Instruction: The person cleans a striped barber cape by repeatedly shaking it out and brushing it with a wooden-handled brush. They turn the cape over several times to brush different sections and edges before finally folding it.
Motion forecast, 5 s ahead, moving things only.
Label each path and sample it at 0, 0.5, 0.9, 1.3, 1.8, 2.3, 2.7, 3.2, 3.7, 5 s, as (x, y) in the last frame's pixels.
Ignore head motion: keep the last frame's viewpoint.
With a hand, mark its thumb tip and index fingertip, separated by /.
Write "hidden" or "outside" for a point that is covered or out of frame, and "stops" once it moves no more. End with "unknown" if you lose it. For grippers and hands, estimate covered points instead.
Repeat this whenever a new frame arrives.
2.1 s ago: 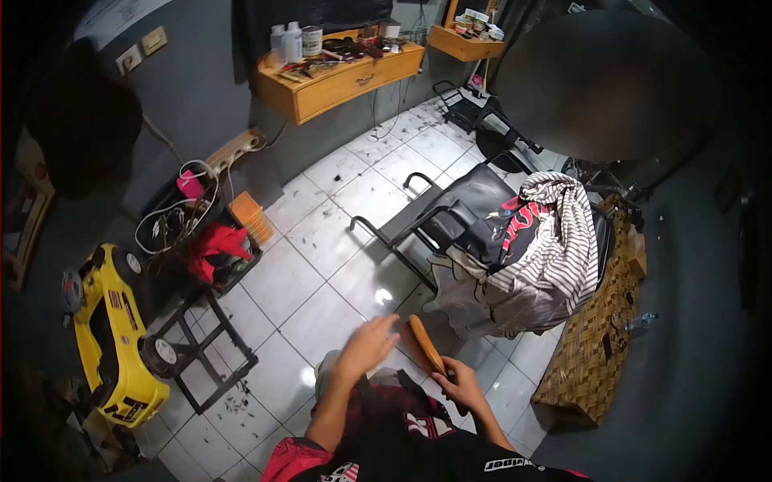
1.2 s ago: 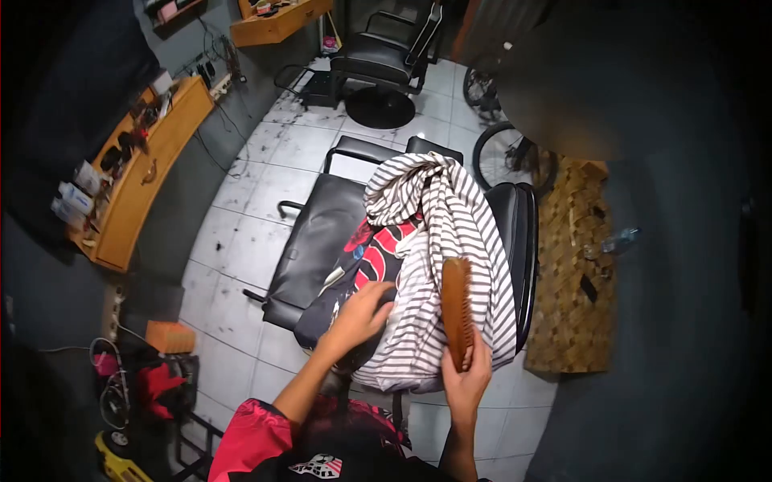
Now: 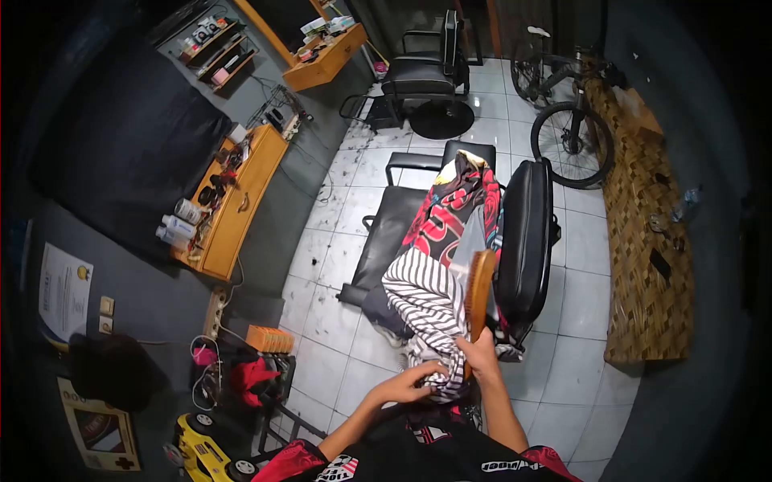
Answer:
striped barber cape: (428, 316) (407, 439) (424, 467) outside outside outside outside outside outside outside
wooden-handled brush: (479, 304) (429, 466) outside outside outside outside outside outside outside outside
left hand: (432, 389)/(447, 376) (347, 435)/(366, 425) outside outside outside outside outside outside outside outside
right hand: (457, 338)/(464, 326) outside/(410, 478) outside outside outside outside outside outside outside outside

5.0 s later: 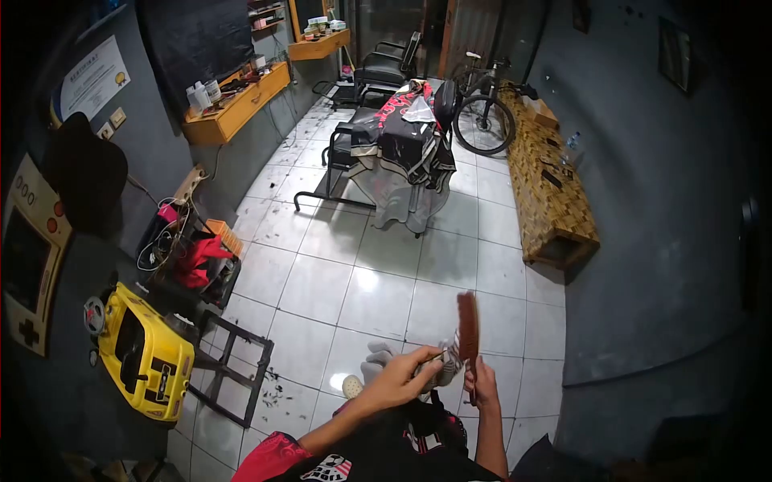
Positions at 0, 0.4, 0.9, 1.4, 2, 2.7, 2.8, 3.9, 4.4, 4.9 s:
striped barber cape: (442, 364) (418, 361) (434, 338) (429, 340) (432, 341) (414, 341) (409, 328) (389, 342) (403, 345) (394, 353)
wooden-handled brush: (468, 335) (472, 330) (479, 321) (446, 383) (450, 362) (457, 317) (453, 328) (436, 379) (437, 356) (438, 314)
left hand: (439, 364)/(443, 356) (416, 340)/(423, 314) (455, 360)/(450, 318) (419, 353)/(418, 305) (433, 356)/(435, 306) (448, 368)/(446, 319) (434, 360)/(430, 312) (381, 341)/(369, 287) (407, 349)/(397, 294) (388, 351)/(390, 300)
right hand: (480, 358)/(468, 374) (438, 392)/(442, 403) (474, 356)/(451, 365) (452, 388)/(457, 397) (421, 377)/(422, 377) (446, 363)/(429, 367) (417, 370)/(411, 364) (449, 389)/(457, 398) (413, 375)/(413, 376) (446, 350)/(436, 361)

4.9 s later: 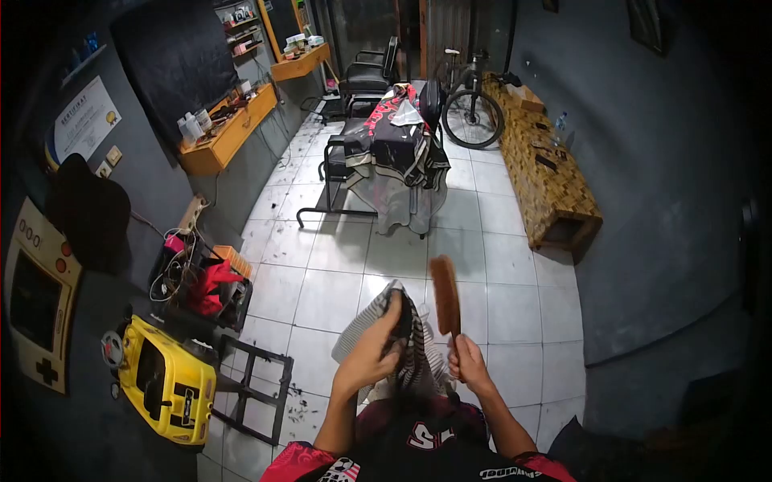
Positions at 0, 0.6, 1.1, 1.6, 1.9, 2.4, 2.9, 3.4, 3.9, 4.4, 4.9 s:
striped barber cape: (408, 343) (334, 342) (299, 325) (287, 376) (343, 406) (475, 460) (511, 469) (515, 466) outside outside outside
wooden-handled brush: (448, 305) (444, 384) (420, 362) (382, 326) (421, 355) (473, 392) (496, 399) (527, 408) (489, 434) (465, 462) (500, 398)
left hand: (401, 342)/(397, 292) (343, 349)/(316, 297) (336, 340)/(313, 292) (336, 380)/(301, 337) (400, 401)/(348, 354) (470, 450)/(404, 428) (501, 473)/(410, 469) (510, 480)/(453, 463) outside outside outside
right hand: (460, 338)/(451, 350) (451, 388)/(464, 390) (380, 376)/(384, 386) (401, 351)/(398, 362) (421, 406)/(427, 417) (491, 408)/(490, 413) (484, 437)/(483, 435) (528, 445)/(517, 452) (498, 441)/(500, 442) (475, 465)/(469, 459) (508, 425)/(502, 425)

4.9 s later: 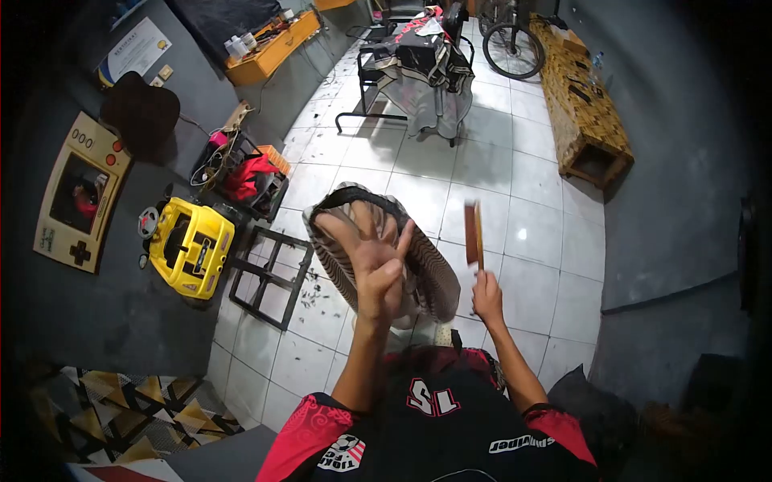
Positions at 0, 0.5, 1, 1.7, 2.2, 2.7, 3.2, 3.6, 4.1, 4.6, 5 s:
striped barber cape: (413, 259) (410, 267) (420, 246) (431, 277) (458, 285) (423, 288) (417, 282) (397, 282) (419, 276) (434, 282) (420, 274)
wooden-handled brush: (474, 239) (445, 302) (475, 224) (510, 200) (528, 186) (458, 304) (461, 229) (459, 311) (430, 247) (468, 264) (425, 289)
left hand: (394, 267)/(319, 206) (379, 281)/(299, 200) (424, 245)/(365, 204) (391, 242)/(353, 208) (434, 276)/(434, 255) (400, 226)/(410, 221) (394, 233)/(399, 226) (363, 231)/(354, 214) (419, 240)/(404, 204) (396, 259)/(397, 212) (392, 266)/(395, 217)
right hand: (481, 274)/(478, 279) (458, 314)/(463, 315) (450, 268)/(469, 258) (478, 247)/(484, 249) (498, 236)/(501, 240) (468, 319)/(475, 321) (453, 284)/(451, 278) (467, 320)/(474, 326) (442, 293)/(442, 284) (479, 288)/(477, 300) (446, 312)/(445, 308)

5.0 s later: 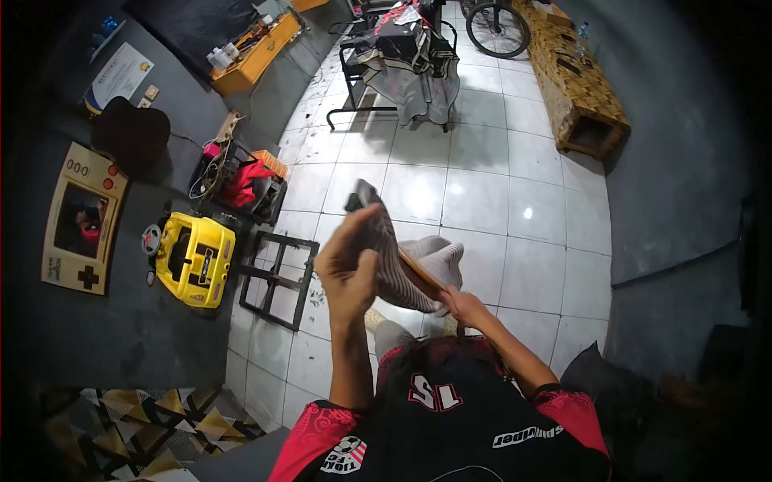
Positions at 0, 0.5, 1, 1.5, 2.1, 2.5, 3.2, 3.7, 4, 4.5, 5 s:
striped barber cape: (398, 263) (415, 266) (398, 261) (420, 264) (412, 267) (432, 254) (423, 265) (353, 283) (344, 308) (235, 288) (195, 275)
wooden-handled brush: (422, 277) (467, 216) (455, 211) (439, 204) (476, 289) (418, 258) (449, 211) (468, 315) (391, 225) (422, 300) (279, 196)
left hand: (370, 257)/(366, 207) (374, 245)/(337, 192) (350, 247)/(321, 185) (390, 234)/(377, 205) (343, 225)/(334, 197) (421, 221)/(389, 171) (419, 227)/(415, 207) (308, 229)/(306, 217) (333, 267)/(328, 258) (222, 260)/(213, 262) (202, 222)/(198, 219)
right hand: (446, 299)/(445, 294) (480, 255)/(472, 270) (478, 328)/(481, 326) (452, 256)/(446, 259) (486, 301)/(490, 310) (420, 280)/(414, 271) (445, 270)/(441, 259) (478, 325)/(480, 323) (412, 261)/(406, 273) (428, 300)/(441, 295) (298, 233)/(304, 251)

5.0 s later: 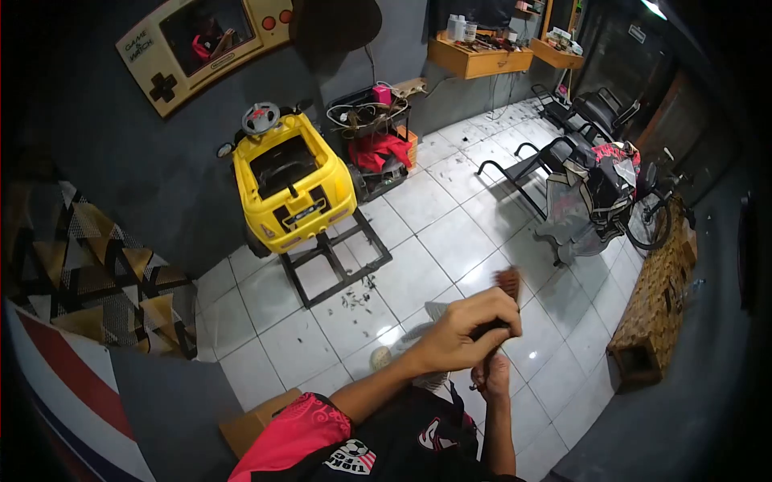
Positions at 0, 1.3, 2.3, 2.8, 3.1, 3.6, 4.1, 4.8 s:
striped barber cape: (434, 376) (593, 196) (550, 244) (529, 249) (536, 243) (549, 221) (564, 211) (567, 202)
wooden-handled brush: (504, 295) (531, 273) (538, 232) (523, 246) (552, 227) (594, 204) (530, 243) (542, 216)
left hand: (504, 330)/(512, 331) (577, 172)/(571, 157) (593, 248)/(607, 254) (545, 238)/(541, 217) (552, 250)/(537, 237) (555, 243)/(550, 242) (565, 194)/(564, 199) (569, 176)/(568, 185)
right hand: (498, 353)/(482, 365) (544, 287)/(543, 299) (541, 258)/(541, 266) (541, 284)/(543, 279) (551, 263)/(556, 262) (571, 220)/(567, 217) (539, 266)/(527, 279) (543, 249)/(531, 258)

